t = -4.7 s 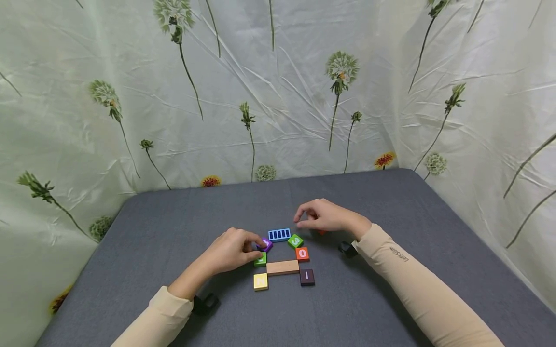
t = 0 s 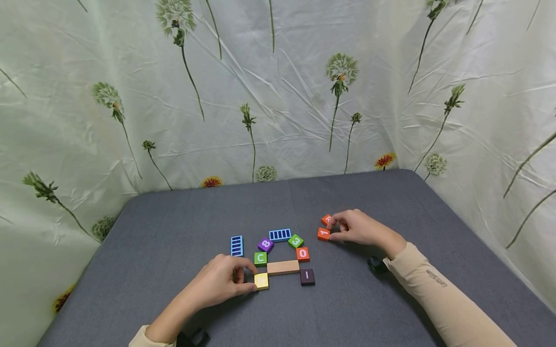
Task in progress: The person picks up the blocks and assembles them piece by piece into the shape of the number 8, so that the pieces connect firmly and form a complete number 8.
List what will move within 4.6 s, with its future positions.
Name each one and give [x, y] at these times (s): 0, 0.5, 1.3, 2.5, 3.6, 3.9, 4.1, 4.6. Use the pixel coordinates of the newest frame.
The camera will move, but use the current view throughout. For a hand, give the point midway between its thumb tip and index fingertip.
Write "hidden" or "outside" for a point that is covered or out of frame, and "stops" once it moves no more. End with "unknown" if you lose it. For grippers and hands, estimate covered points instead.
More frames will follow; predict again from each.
red square tile with a white 1: [324, 233] [324, 236] [323, 238] [300, 273] [277, 299] stops
right hand: [327, 236] [324, 235] [324, 241] [302, 273] [276, 301] [274, 301] [276, 299] [278, 307]

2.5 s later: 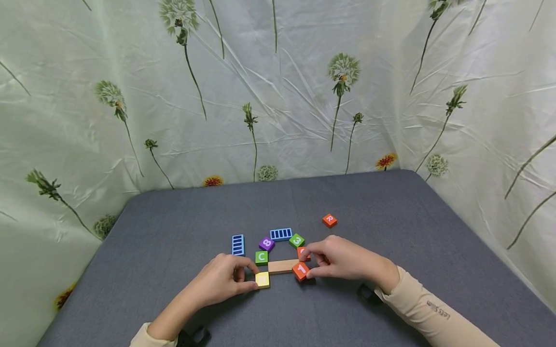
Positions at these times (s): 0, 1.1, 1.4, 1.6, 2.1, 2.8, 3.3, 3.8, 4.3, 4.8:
red square tile with a white 1: [301, 272] [278, 298] [275, 298] [275, 297] [276, 297] [274, 297] [271, 297] stops
right hand: [303, 272] [277, 300] [275, 300] [277, 298] [279, 306] [277, 308] [272, 307] stops

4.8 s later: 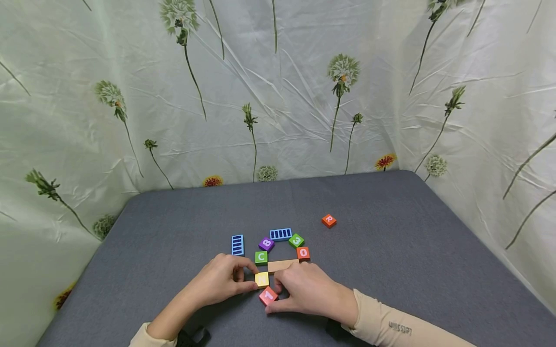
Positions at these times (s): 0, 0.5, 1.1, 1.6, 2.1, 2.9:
right hand: [272, 307] [287, 271] [310, 234] [323, 223] [326, 221] [324, 227]

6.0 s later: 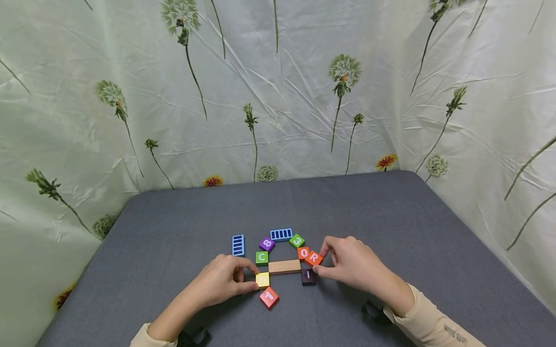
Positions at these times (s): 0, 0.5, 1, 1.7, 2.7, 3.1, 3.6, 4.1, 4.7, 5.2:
red square tile with a white R: [314, 258] [308, 284] [305, 300] [304, 300] [303, 292] stops
right hand: [318, 267] [312, 292] [307, 310] [306, 311] [305, 304] [305, 300] [293, 258] [261, 235] [239, 238] [232, 244]

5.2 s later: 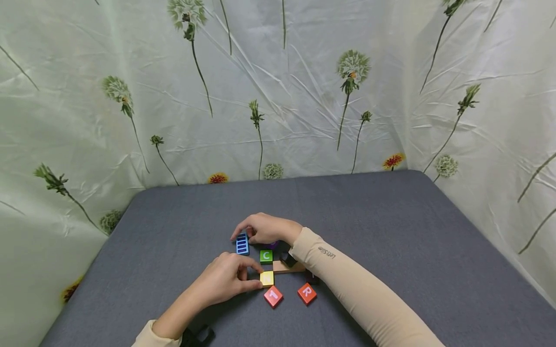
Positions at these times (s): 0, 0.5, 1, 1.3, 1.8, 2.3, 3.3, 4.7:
blue striped rectangular block: [242, 244] [242, 242] [245, 234] [250, 232] [257, 232] [268, 236] [287, 257] [290, 304]
right hand: [237, 242] [240, 240] [245, 235] [249, 234] [257, 234] [268, 240] [288, 262] [292, 310]

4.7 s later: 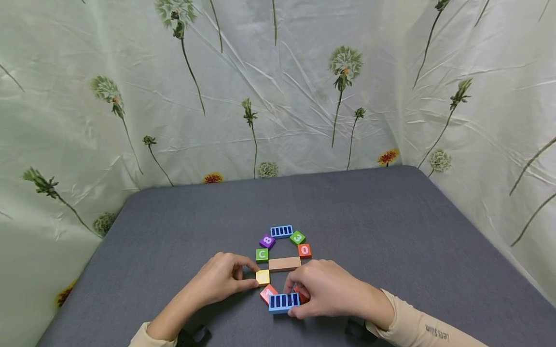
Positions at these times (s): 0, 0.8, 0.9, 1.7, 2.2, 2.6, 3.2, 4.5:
right hand: [286, 308] [289, 319] [289, 320] [289, 315] [285, 313] stops

